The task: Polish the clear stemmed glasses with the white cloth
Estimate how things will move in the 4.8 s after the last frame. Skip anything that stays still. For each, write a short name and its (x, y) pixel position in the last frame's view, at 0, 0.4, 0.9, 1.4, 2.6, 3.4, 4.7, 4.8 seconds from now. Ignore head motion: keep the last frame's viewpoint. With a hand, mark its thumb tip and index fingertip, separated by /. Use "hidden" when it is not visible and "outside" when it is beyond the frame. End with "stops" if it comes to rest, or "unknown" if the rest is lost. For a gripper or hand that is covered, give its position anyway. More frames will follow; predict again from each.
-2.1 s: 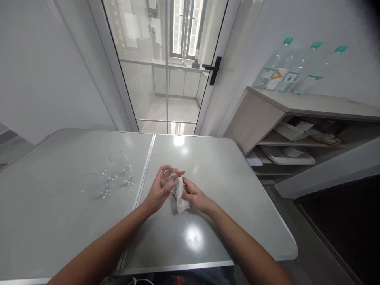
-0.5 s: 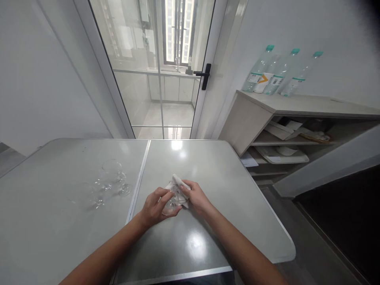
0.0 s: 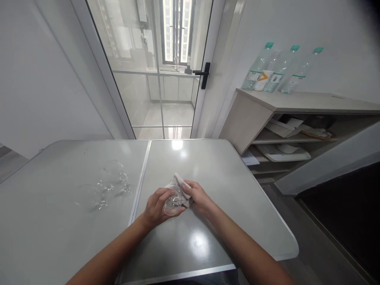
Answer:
white cloth: (180, 188) (183, 186) (183, 185) (181, 188) (188, 188) (177, 206) (198, 180) (199, 180)
clear stemmed glass: (173, 202) (174, 203) (175, 202) (174, 200) (172, 198) (168, 187) (206, 164) (205, 164)
left hand: (182, 207)/(175, 193) (183, 208)/(177, 192) (183, 210)/(177, 192) (182, 208)/(176, 189) (179, 204)/(170, 187) (175, 189)/(164, 175) (143, 177)/(146, 168) (140, 180)/(147, 169)
right hand: (180, 184)/(177, 187) (179, 187)/(181, 186) (179, 189)/(184, 189) (177, 189)/(177, 190) (183, 187)/(184, 184) (184, 207)/(168, 199) (204, 182)/(202, 173) (204, 182)/(203, 175)

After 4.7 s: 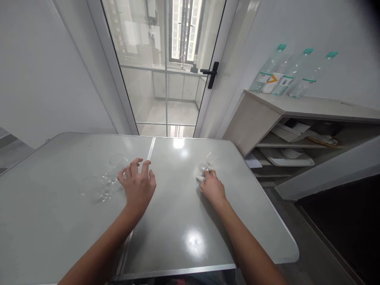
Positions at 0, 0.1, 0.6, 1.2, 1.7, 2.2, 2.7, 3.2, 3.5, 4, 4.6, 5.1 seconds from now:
white cloth: (201, 180) (201, 180) (191, 181) (181, 212) (186, 193) (186, 182) (185, 181) (184, 188) (187, 184) (188, 188) (187, 193) (188, 192)
clear stemmed glass: (128, 178) (128, 178) (138, 174) (178, 192) (169, 180) (167, 184) (178, 182) (179, 189) (182, 186) (184, 189) (182, 196) (183, 194)
left hand: (148, 173)/(151, 164) (144, 175)/(152, 165) (145, 183)/(158, 179) (181, 200)/(186, 196) (171, 179)/(168, 170) (173, 179)/(169, 173) (178, 188)/(178, 172) (178, 191)/(183, 179) (179, 191)/(181, 178) (182, 189)/(182, 190) (181, 186)/(178, 202) (183, 187)/(182, 203)
right hand: (206, 181)/(204, 173) (207, 181)/(205, 174) (198, 184)/(192, 182) (177, 198)/(174, 198) (187, 179)/(186, 178) (191, 176)/(190, 169) (192, 179)/(191, 168) (188, 187)/(186, 170) (194, 176)/(188, 167) (194, 178)/(188, 170) (194, 185)/(185, 179) (194, 178)/(187, 178)

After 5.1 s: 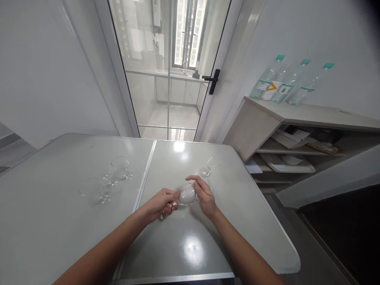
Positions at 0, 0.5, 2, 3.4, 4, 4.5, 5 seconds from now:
white cloth: (188, 195) (192, 191) (181, 187) (187, 188) (184, 177) (191, 188) (183, 191)
clear stemmed glass: (182, 197) (186, 192) (179, 195) (186, 194) (179, 189) (188, 195) (181, 183)
left hand: (182, 190)/(181, 206) (183, 200)/(184, 187) (181, 198)/(178, 200) (179, 198)/(178, 198) (177, 189)/(174, 198) (181, 199)/(180, 199) (179, 186)/(174, 188)
right hand: (194, 182)/(187, 181) (195, 177)/(188, 178) (187, 202)/(178, 199) (192, 179)/(185, 184) (182, 196)/(173, 187) (196, 178)/(188, 183) (190, 180)/(183, 182)

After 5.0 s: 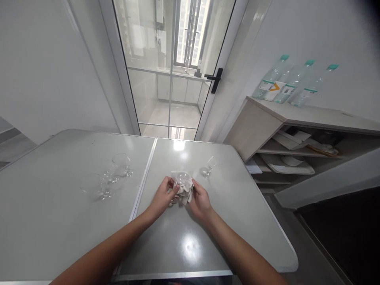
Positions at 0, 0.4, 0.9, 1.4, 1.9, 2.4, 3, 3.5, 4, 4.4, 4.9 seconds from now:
white cloth: (183, 189) (179, 193) (179, 197) (183, 202) (177, 197) (184, 198) (184, 187) (182, 181) (180, 183) (178, 183) (186, 182)
clear stemmed glass: (182, 182) (176, 179) (175, 184) (172, 185) (170, 186) (172, 186) (179, 207) (176, 205) (185, 214) stops
left hand: (180, 185)/(175, 186) (181, 188)/(177, 180) (180, 187)/(177, 177) (177, 183)/(177, 178) (179, 185)/(175, 177) (176, 187)/(176, 177) (184, 218)/(183, 197) (184, 215)/(180, 195) (188, 217)/(191, 206) stops
right hand: (191, 178)/(184, 180) (179, 190)/(174, 185) (176, 195)/(172, 192) (178, 200)/(179, 202) (176, 196)/(175, 193) (184, 186)/(181, 193) (189, 177)/(179, 185) (190, 186)/(186, 181) (181, 188)/(182, 190) (181, 188)/(179, 188) (182, 188)/(183, 185)

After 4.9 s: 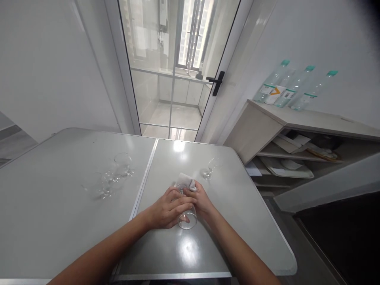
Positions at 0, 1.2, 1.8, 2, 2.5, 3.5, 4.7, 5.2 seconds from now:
white cloth: (186, 183) (194, 182) (188, 187) (190, 185) (186, 200) (210, 206) (193, 196) (183, 194)
clear stemmed glass: (186, 214) (176, 196) (178, 200) (177, 197) (173, 181) (194, 178) (213, 180) (213, 180)
left hand: (188, 217)/(193, 208) (186, 197)/(184, 184) (187, 195)/(186, 194) (187, 194)/(187, 187) (177, 184)/(170, 170) (182, 189)/(177, 172) (184, 191)/(183, 189) (182, 186)/(182, 189)
right hand: (183, 189)/(184, 186) (199, 183)/(193, 177) (189, 186)/(185, 186) (192, 187)/(188, 185) (180, 197)/(176, 194) (186, 200)/(187, 185) (198, 189)/(198, 198) (189, 183)/(187, 182)

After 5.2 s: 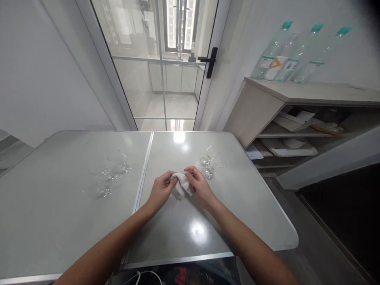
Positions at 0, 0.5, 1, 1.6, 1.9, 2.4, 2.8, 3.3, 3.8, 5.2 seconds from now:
white cloth: (181, 184) (179, 186) (175, 187) (174, 189) (174, 189) (171, 200) (172, 204) (191, 169) (184, 172) (186, 177)
clear stemmed glass: (120, 162) (120, 162) (120, 162) (123, 161) (124, 161) (166, 174) (172, 172) (167, 174) (173, 177) (181, 178)
left hand: (179, 177)/(181, 180) (170, 177)/(174, 176) (161, 170)/(163, 166) (128, 163)/(135, 154) (127, 165)/(136, 158) (161, 179)/(170, 182) (172, 175)/(171, 164) (172, 176)/(168, 164) (178, 184)/(175, 169) (180, 186)/(179, 174)
right hand: (186, 174)/(185, 173) (183, 180)/(179, 178) (184, 173)/(177, 178) (182, 176)/(178, 181) (181, 177)/(177, 182) (176, 194)/(175, 198) (174, 191)/(171, 195) (199, 173)/(197, 169) (186, 181)/(182, 172) (195, 167)/(188, 164)

